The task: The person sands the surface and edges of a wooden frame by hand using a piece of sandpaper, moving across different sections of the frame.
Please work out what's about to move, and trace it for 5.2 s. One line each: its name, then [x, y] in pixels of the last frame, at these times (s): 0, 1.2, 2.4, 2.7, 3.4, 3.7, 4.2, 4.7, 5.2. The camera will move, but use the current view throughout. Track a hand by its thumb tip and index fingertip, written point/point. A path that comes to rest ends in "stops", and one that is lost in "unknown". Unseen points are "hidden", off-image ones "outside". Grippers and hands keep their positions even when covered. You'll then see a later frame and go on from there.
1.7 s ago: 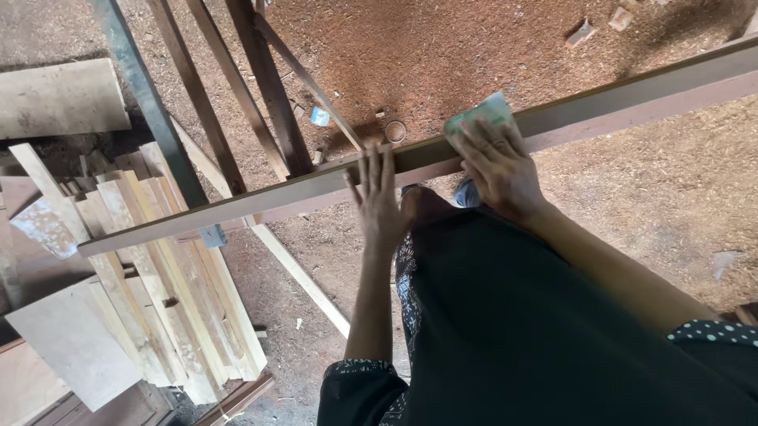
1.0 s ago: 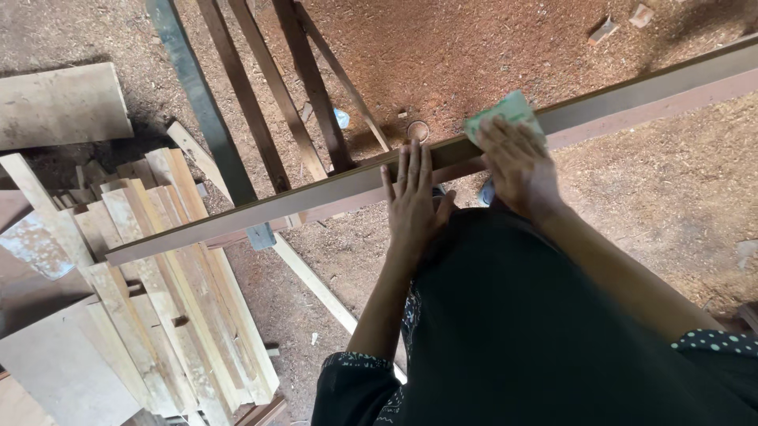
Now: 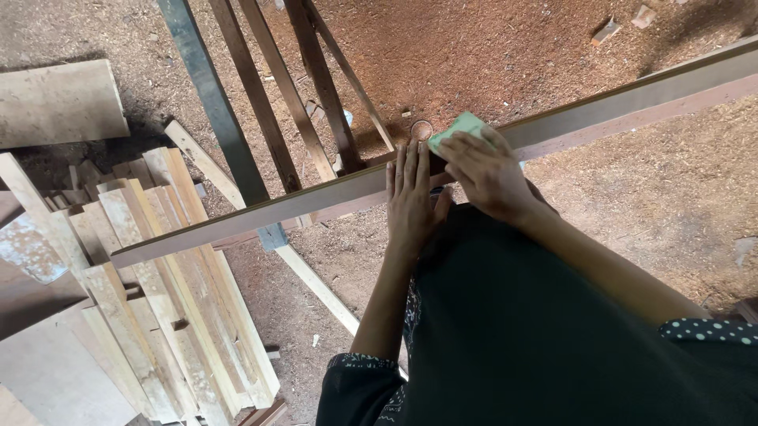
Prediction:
green sandpaper piece: [458, 135] [520, 121] [551, 115] [550, 121] [682, 79] [676, 82] [732, 55] [698, 70] outside
left hand: [450, 190]/[420, 145] [469, 189]/[447, 145] [494, 190]/[477, 140] [506, 192]/[494, 139] [551, 174]/[543, 125] [576, 171]/[580, 117] [610, 157]/[615, 99] [639, 141]/[633, 83] [664, 140]/[651, 81]
right hand: [450, 169]/[443, 147] [497, 161]/[495, 137] [539, 153]/[529, 135] [541, 160]/[528, 151] [658, 114]/[653, 93] [656, 125]/[644, 101] [696, 97]/[695, 71] [676, 116]/[670, 95] outside

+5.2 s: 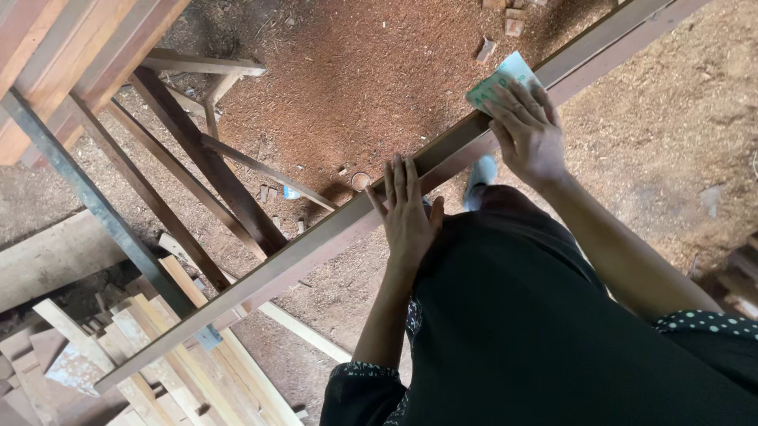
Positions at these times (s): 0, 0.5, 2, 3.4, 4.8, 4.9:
green sandpaper piece: [503, 85] [461, 116] [555, 49] [527, 63] [587, 25] [539, 68]
left hand: [442, 196]/[406, 159] [449, 187]/[405, 154] [543, 114]/[491, 86] [512, 141]/[477, 98] [526, 142]/[489, 98] [530, 138]/[492, 95]
right hand: [490, 117]/[485, 102] [461, 167]/[449, 137] [562, 99]/[540, 66] [521, 102]/[509, 83] [567, 67]/[554, 42] [536, 111]/[523, 97]

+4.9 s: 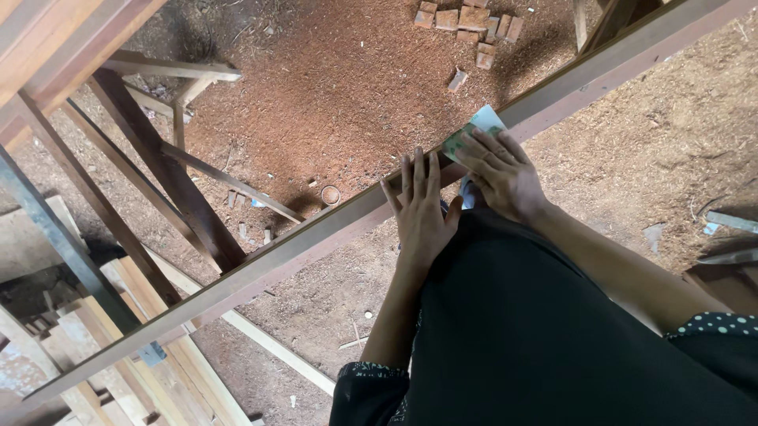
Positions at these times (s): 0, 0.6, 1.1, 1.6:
green sandpaper piece: [475, 134] [571, 56] [556, 81] [612, 34]
left hand: [462, 197]/[429, 155] [496, 176]/[469, 128] [541, 145]/[496, 112] [550, 149]/[514, 105]
right hand: [470, 172]/[459, 157] [553, 83]/[549, 70] [555, 129]/[538, 106] [595, 79]/[585, 56]

